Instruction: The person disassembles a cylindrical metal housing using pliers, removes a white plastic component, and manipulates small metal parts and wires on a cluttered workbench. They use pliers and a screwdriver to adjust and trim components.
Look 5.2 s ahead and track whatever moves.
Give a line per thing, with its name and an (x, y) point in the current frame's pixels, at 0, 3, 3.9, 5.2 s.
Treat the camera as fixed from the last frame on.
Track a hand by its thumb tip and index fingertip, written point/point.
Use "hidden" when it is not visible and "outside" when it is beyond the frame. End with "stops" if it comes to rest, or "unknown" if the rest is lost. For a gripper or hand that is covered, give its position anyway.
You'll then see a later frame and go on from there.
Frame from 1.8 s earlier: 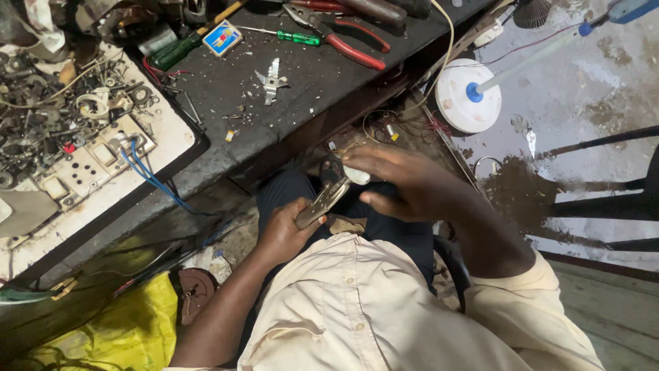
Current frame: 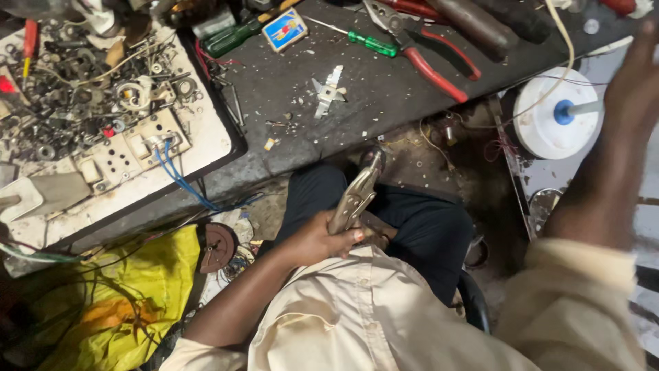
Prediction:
steel locking pliers: (354, 198) hidden outside outside
short threaded metal shaft: hidden hidden (281, 185) (304, 228)
small metal nut: hidden hidden (313, 175) (313, 232)
left hand: (361, 234)/(359, 232) (321, 202)/(316, 189) (288, 196)/(286, 180) (302, 224)/(311, 224)

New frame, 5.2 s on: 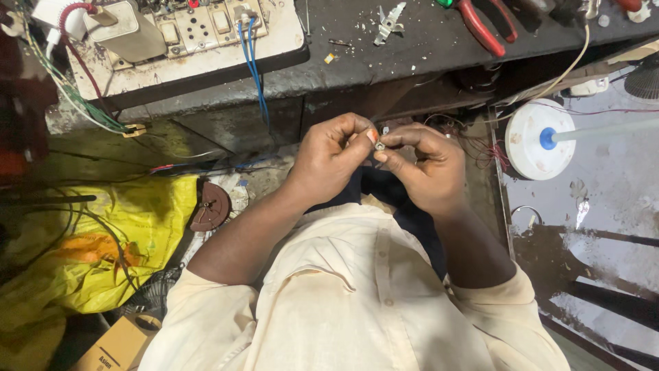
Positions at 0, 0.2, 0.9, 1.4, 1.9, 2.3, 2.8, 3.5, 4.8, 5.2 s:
short threaded metal shaft: (372, 142) (376, 147) (381, 155) (387, 161) (392, 171) (395, 176) (396, 179) (396, 182) (384, 179) (383, 182)
small metal nut: (380, 146) (384, 151) (396, 158) (399, 163) (403, 174) (404, 180) stops
left hand: (372, 135)/(378, 141) (376, 140)/(381, 145) (382, 158)/(389, 155) (388, 163)/(395, 162) (393, 172)/(399, 177) (394, 179)/(399, 182) (395, 181)/(401, 178) (394, 183)/(402, 183) (391, 183)/(400, 171) (393, 186)/(402, 175)
right hand: (380, 156)/(385, 142) (385, 159)/(391, 146) (396, 167)/(403, 156) (396, 170)/(405, 158) (396, 182)/(416, 172) (395, 187)/(413, 180) (403, 182)/(412, 179) (401, 187)/(414, 184) (405, 185)/(413, 183) (403, 182)/(423, 178)

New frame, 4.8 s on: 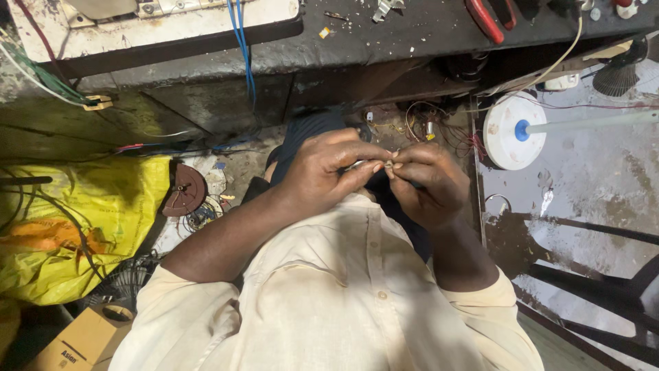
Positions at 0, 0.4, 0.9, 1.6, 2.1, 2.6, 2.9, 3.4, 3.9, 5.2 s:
steel mixer blade: (386, 6) (386, 6) (386, 6) (386, 6) (386, 6) outside (398, 90) (391, 108) (376, 105) (405, 121)
short threaded metal shaft: (371, 163) (370, 166) (366, 163) (355, 147) (351, 146) (351, 107) (364, 107) (377, 114) (373, 113) hidden
small metal nut: (391, 164) (392, 167) (388, 167) (387, 169) (417, 48) hidden hidden hidden hidden hidden
left hand: (378, 167)/(389, 154) (380, 170)/(390, 159) (378, 168)/(386, 159) (359, 149)/(361, 147) (350, 137)/(352, 137) (340, 103)/(341, 103) (352, 105)/(351, 104) (366, 110)/(361, 111) (365, 107)/(359, 112) (386, 130)/(387, 127)
right hand: (393, 170)/(401, 168) (390, 168)/(411, 163) (389, 168)/(399, 157) (386, 174)/(392, 162) (414, 65)/(419, 48) (422, 30)/(422, 24) (403, 122)/(408, 115) (391, 136)/(394, 128) (385, 133)/(386, 123) (411, 141)/(415, 126)

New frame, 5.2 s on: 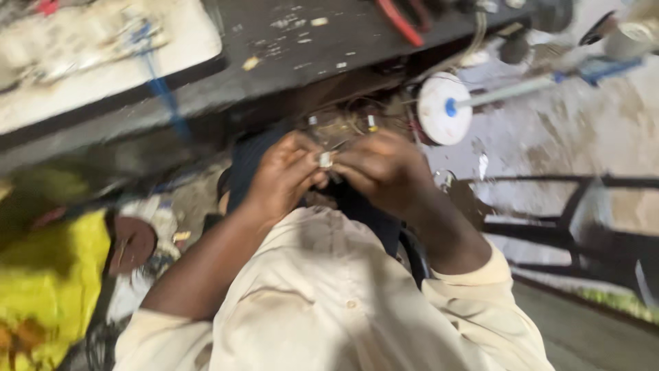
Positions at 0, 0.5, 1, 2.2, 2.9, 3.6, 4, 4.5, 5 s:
steel mixer blade: (325, 161) (369, 169) (385, 190) (373, 179) (376, 188) (378, 186) stops
left hand: (316, 156)/(317, 153) (367, 178)/(366, 170) (384, 198)/(384, 188) (361, 187)/(363, 178) (367, 193)/(371, 184) stops
right hand: (340, 170)/(338, 156) (394, 186)/(397, 174) (405, 208)/(410, 193) (400, 192)/(405, 176) (386, 196)/(392, 177) (389, 192)/(403, 167) (390, 191)/(402, 165) (390, 189)/(403, 165) (393, 188)/(406, 173)

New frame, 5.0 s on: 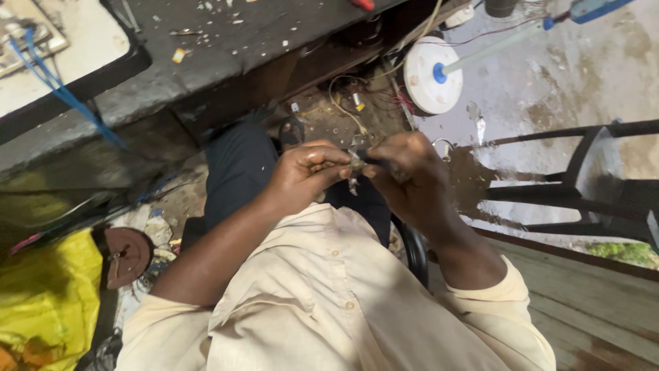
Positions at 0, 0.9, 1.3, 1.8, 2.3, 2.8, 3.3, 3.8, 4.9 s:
right hand: (364, 169)/(374, 152) (367, 171)/(372, 162) (364, 172)/(365, 163) (362, 175)/(371, 169) (364, 175)/(373, 163) (364, 179)/(364, 164) (364, 178)/(363, 166) (360, 178)/(363, 171) (361, 174)/(362, 164)

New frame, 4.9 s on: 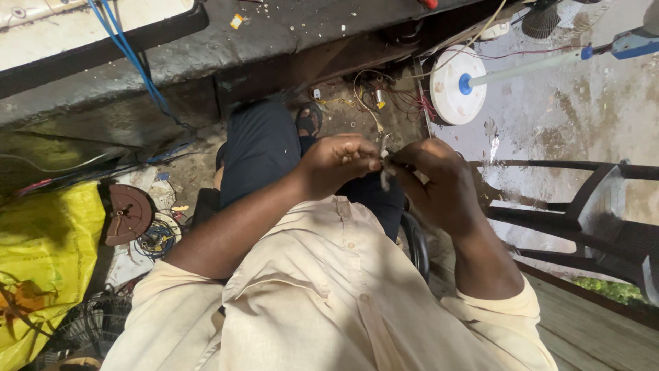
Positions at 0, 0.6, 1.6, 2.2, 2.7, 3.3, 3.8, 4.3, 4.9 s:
steel mixer blade: (385, 165) (368, 148) (317, 120) (298, 124) (320, 136) (335, 142) (326, 125) (333, 133) (354, 155)
red-handled pliers: (429, 3) (429, 3) hidden (438, 62) (381, 182) (394, 187) (391, 151) (402, 179) (405, 203)
short threaded metal shaft: hidden (354, 149) hidden hidden hidden hidden hidden (328, 124) hidden
left hand: (374, 166)/(379, 162) (368, 157)/(370, 137) (315, 114)/(321, 114) (291, 121)/(295, 113) (319, 128)/(315, 121) (337, 143)/(332, 132) (326, 118)/(324, 120) (323, 126)/(330, 120) (356, 159)/(355, 143)
right hand: (392, 171)/(396, 161) (367, 156)/(374, 148) outside (446, 101)/(443, 100) (394, 213)/(381, 200) (397, 219)/(391, 208) (412, 174)/(399, 153) (402, 215)/(394, 175) (408, 238)/(403, 232)

